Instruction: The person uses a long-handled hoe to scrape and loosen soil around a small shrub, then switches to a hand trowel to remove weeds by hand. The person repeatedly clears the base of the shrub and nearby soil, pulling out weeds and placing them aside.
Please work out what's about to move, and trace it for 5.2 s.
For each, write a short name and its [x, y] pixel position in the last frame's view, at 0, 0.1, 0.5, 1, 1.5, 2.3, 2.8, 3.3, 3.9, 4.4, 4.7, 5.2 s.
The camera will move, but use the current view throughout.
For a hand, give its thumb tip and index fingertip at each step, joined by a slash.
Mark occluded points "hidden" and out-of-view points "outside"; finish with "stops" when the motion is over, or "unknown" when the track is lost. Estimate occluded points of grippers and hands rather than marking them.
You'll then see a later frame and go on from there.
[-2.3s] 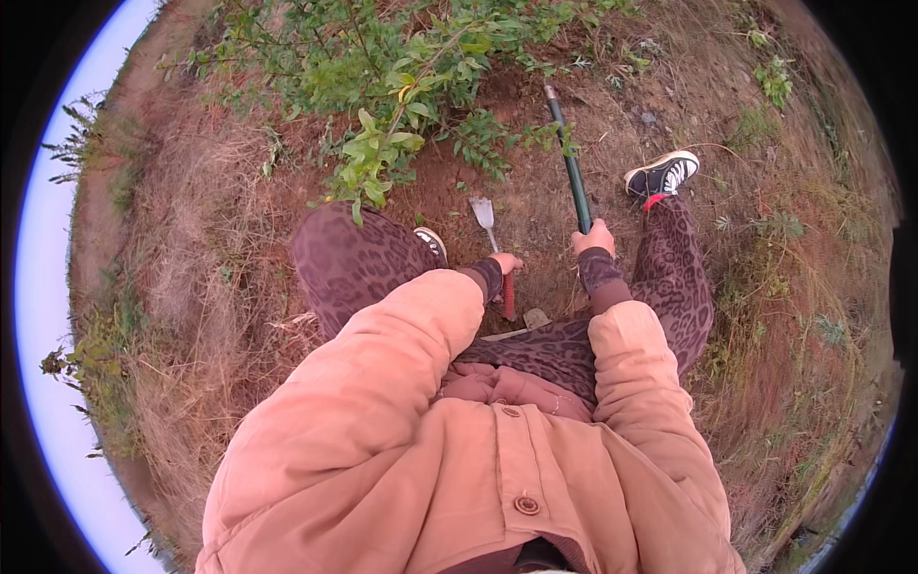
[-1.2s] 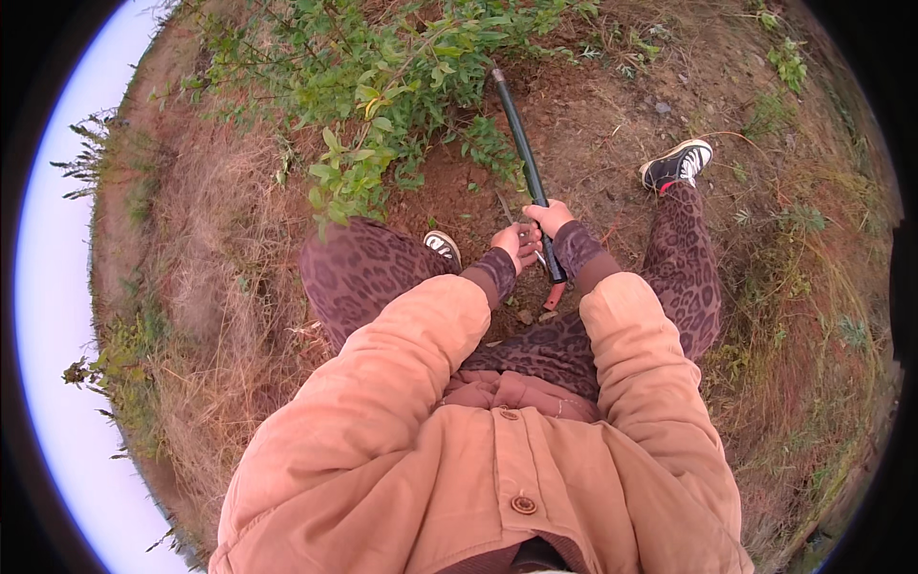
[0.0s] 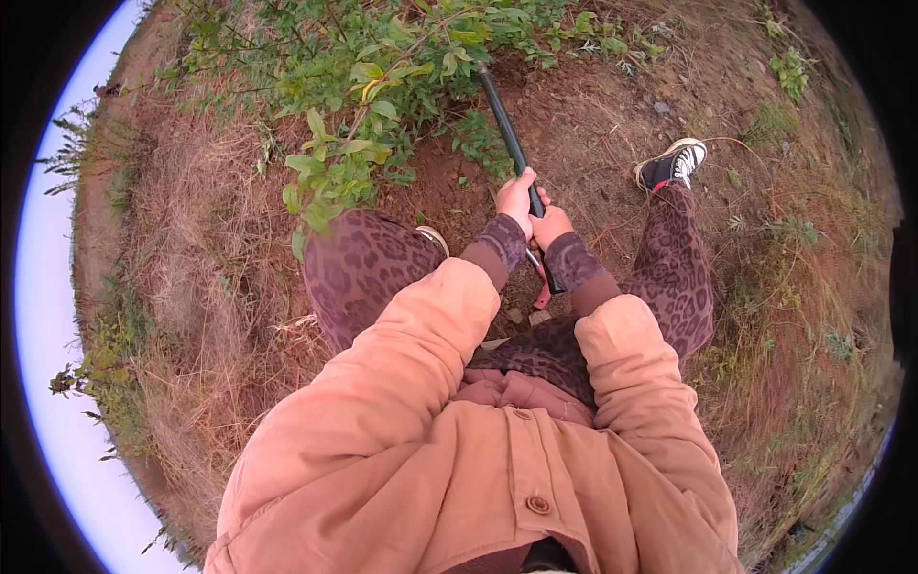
hoe with dark green handle: [518, 156] [515, 160] [522, 160] [517, 169] [525, 161] [568, 181] [567, 184] [546, 175] [527, 167] [538, 190] [520, 177] [519, 196]
left hand: [527, 167]/[535, 177] [522, 170]/[530, 179] [528, 169]/[535, 178] [521, 173]/[529, 180] [527, 179]/[530, 187] [556, 183]/[522, 161] [584, 231]/[584, 226] [534, 234]/[531, 244] [510, 230]/[521, 260] [525, 282]/[526, 305] [506, 235]/[520, 261] [510, 269]/[512, 288]
right hand: [522, 213]/[529, 223] [517, 215]/[524, 223] [525, 219]/[528, 226] [514, 219]/[519, 226] [517, 219]/[519, 230] [546, 226]/[549, 231] [549, 244]/[554, 249] [529, 221]/[533, 229] [510, 200]/[511, 204] [513, 243]/[521, 245] [504, 204]/[505, 210] [492, 226]/[503, 225]

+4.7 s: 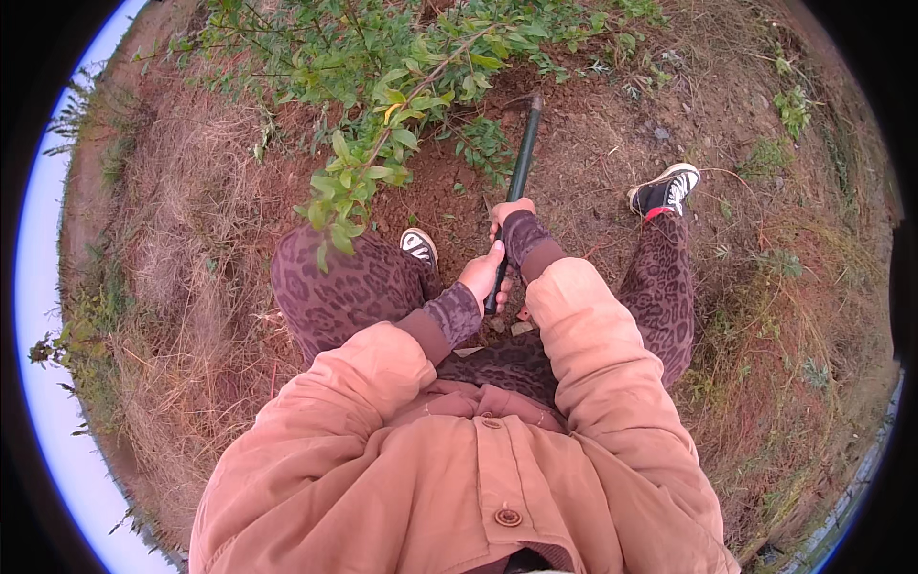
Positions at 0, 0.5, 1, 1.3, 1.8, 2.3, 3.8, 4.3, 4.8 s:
hoe with dark green handle: [516, 189] [514, 208] [507, 192] [472, 208] [496, 191] [549, 179] [508, 172] stops
left hand: [497, 246]/[508, 273] [499, 280]/[499, 299] [480, 250]/[486, 276] [466, 279]/[461, 297] [468, 265]/[463, 279] [515, 270]/[498, 263] [502, 235]/[522, 261] [506, 231]/[525, 257] [513, 225]/[530, 255]
right hand: [497, 214]/[498, 220] [484, 236]/[495, 236] [484, 218]/[484, 222] [445, 237]/[452, 242] [463, 220]/[469, 222] [508, 211]/[518, 211] [500, 199]/[507, 196] [504, 197]/[512, 194] [490, 186]/[503, 187]

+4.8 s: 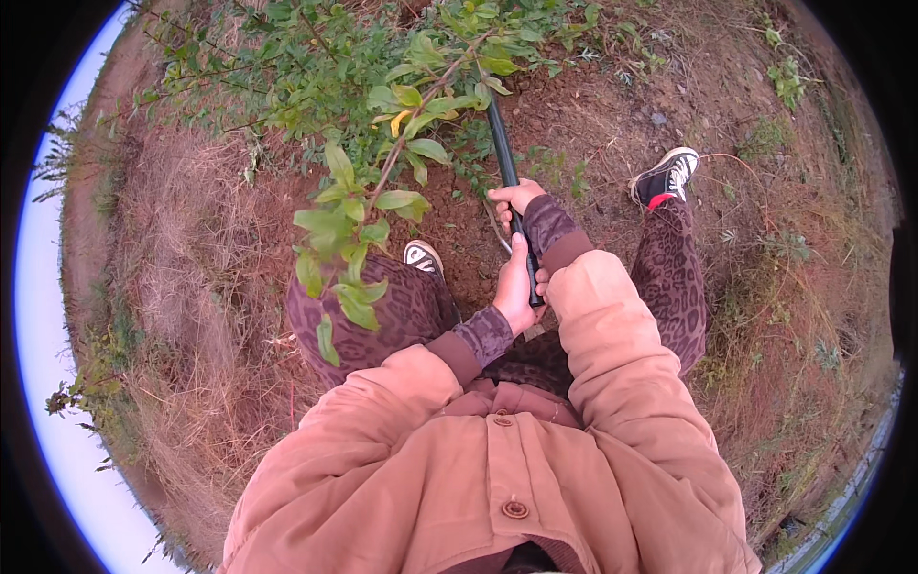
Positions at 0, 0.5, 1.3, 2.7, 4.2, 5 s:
hoe with dark green handle: [508, 172] [515, 175] [573, 168] [566, 225] [521, 181] [506, 174]
left hand: [518, 235]/[537, 263] [519, 243]/[536, 276] [552, 261]/[541, 265] unknown
right hand: [490, 193]/[503, 194] [497, 204]/[506, 203] [543, 200]/[550, 199] [542, 275]/[556, 265] [511, 247]/[529, 228] [493, 229]/[507, 215]

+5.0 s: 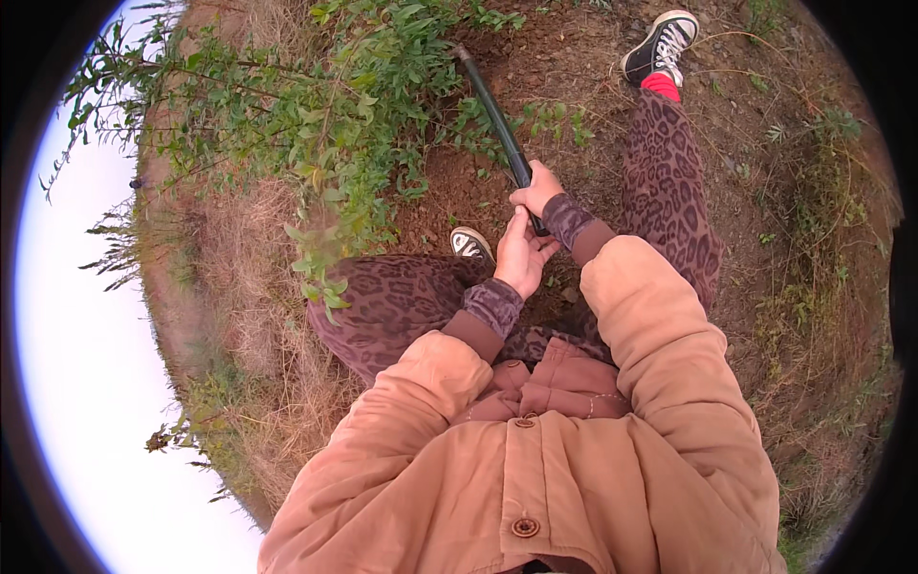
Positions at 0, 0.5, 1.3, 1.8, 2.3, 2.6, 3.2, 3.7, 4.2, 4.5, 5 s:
hoe with dark green handle: [506, 139] [521, 141] [512, 121] [501, 139] [505, 124] [513, 121] [500, 137] [507, 135] [504, 127] [504, 138] [499, 126]
left hand: [517, 206]/[539, 207] [525, 214]/[545, 226] [515, 209]/[536, 206] [517, 213]/[538, 215] [508, 207]/[532, 206] [516, 210]/[538, 210] [515, 213]/[536, 214] [516, 213]/[538, 217] [516, 215]/[539, 218] [518, 215]/[537, 219] [508, 212]/[531, 213]
right hand: [512, 196]/[524, 178] [535, 209]/[547, 186] [530, 194]/[539, 170] [510, 186]/[516, 175] [507, 180]/[510, 161] [526, 191]/[534, 162] [505, 185]/[508, 169] [519, 195]/[525, 174] [517, 192]/[522, 170] [522, 199]/[528, 174] [519, 193]/[524, 166]

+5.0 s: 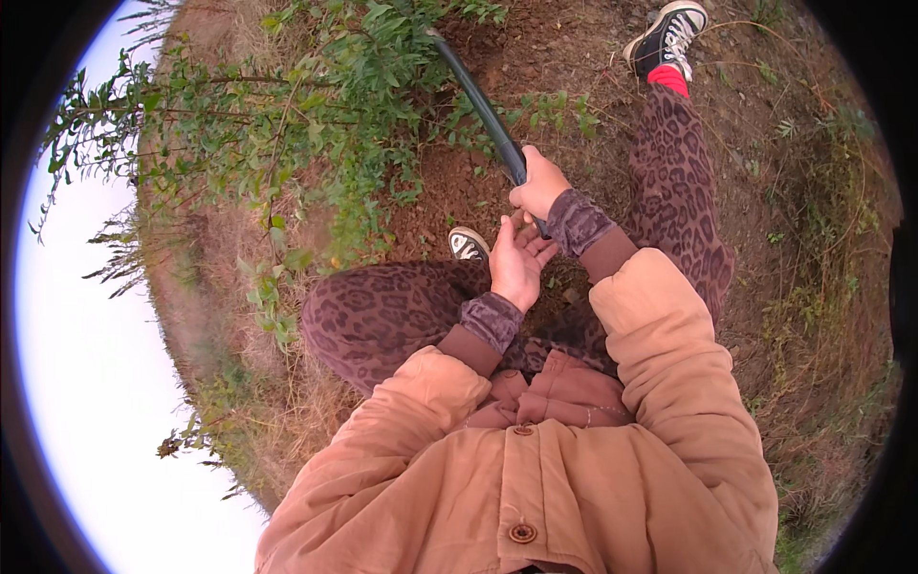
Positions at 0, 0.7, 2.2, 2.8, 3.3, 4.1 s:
hoe with dark green handle: [493, 125] [492, 122] [499, 104] [505, 129] [502, 123] [501, 132]
left hand: [505, 217]/[530, 216] [505, 216]/[524, 215] [505, 209]/[526, 203] [530, 217]/[555, 219] [520, 206]/[553, 204] [528, 204]/[565, 202]
right hand: [516, 195]/[521, 166] [507, 194]/[514, 168] [518, 181]/[523, 150] [541, 209]/[552, 183] [530, 193]/[541, 174] [538, 201]/[552, 182]

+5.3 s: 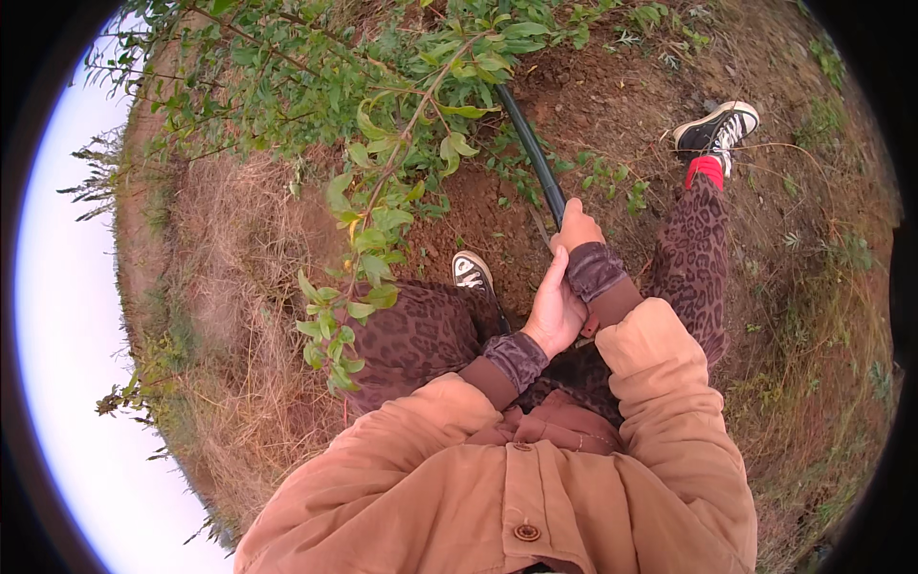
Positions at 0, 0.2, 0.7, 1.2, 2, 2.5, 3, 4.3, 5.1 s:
hoe with dark green handle: [536, 159] [561, 179] [572, 148] [562, 147] [555, 152] [560, 162] [605, 160] [574, 204] [594, 172]
left hand: [559, 245]/[589, 245] [598, 274]/[624, 281] [587, 251]/[603, 256] [580, 229]/[604, 234] [574, 231]/[598, 237] [586, 237]/[611, 244] [598, 239]/[613, 255] [569, 233]/[575, 241] [592, 242]/[599, 230]
right hand: [563, 235]/[574, 218] [593, 276]/[609, 259] [583, 237]/[601, 219] [580, 222]/[586, 219] [579, 222]/[584, 220] [583, 236]/[595, 231] [603, 263]/[614, 256] [559, 253]/[568, 258] [584, 250]/[597, 249]

